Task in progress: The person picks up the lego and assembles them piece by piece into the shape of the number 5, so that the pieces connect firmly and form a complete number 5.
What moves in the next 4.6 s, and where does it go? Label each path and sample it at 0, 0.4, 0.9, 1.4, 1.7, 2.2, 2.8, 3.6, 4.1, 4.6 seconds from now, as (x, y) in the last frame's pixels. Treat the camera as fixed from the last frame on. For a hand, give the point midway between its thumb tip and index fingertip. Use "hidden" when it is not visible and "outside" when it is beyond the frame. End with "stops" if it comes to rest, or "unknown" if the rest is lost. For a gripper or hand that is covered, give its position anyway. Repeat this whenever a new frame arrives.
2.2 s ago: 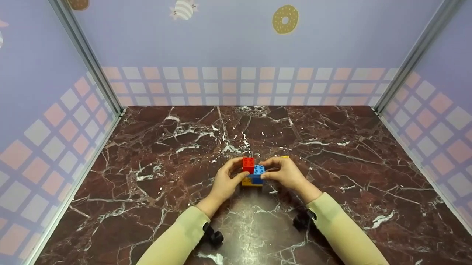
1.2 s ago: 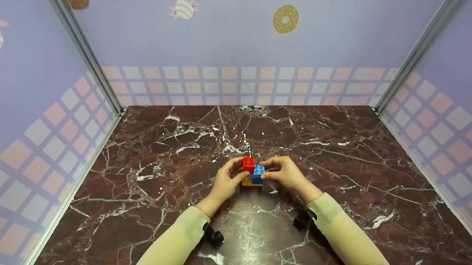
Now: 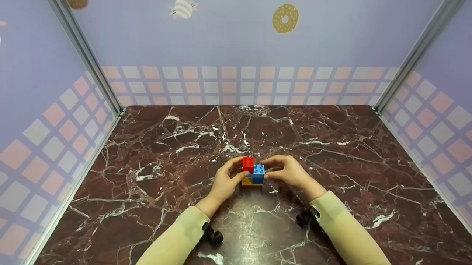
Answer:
flat yellow lego brick: (282, 158) (282, 158) (282, 158) (282, 158) (282, 158) (281, 160) (281, 162) (277, 156) (271, 153) (267, 152)
right hand: (260, 166) (264, 163) (271, 158) (277, 155) (279, 155) (281, 158) (283, 160) (279, 154) (273, 151) (270, 150)

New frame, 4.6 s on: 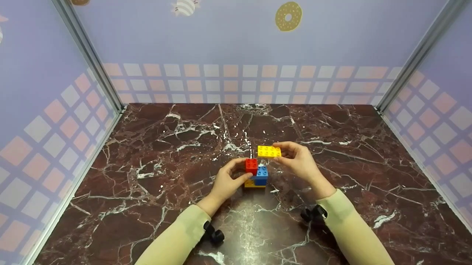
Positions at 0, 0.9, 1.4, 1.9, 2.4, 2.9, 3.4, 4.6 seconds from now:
flat yellow lego brick: (269, 152) (260, 158) (258, 160) stops
right hand: (272, 149) (263, 155) (261, 157) stops

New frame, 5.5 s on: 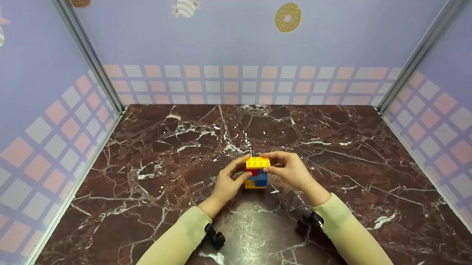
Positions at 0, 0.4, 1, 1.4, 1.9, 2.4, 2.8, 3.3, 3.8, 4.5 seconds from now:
red, blue and yellow lego stack: (256, 177) (256, 176) (256, 174) (256, 173) (255, 170) stops
flat yellow lego brick: (257, 162) (257, 160) (257, 158) (256, 154) (255, 149) (255, 148) (254, 146) (254, 147) (254, 150) (253, 152)

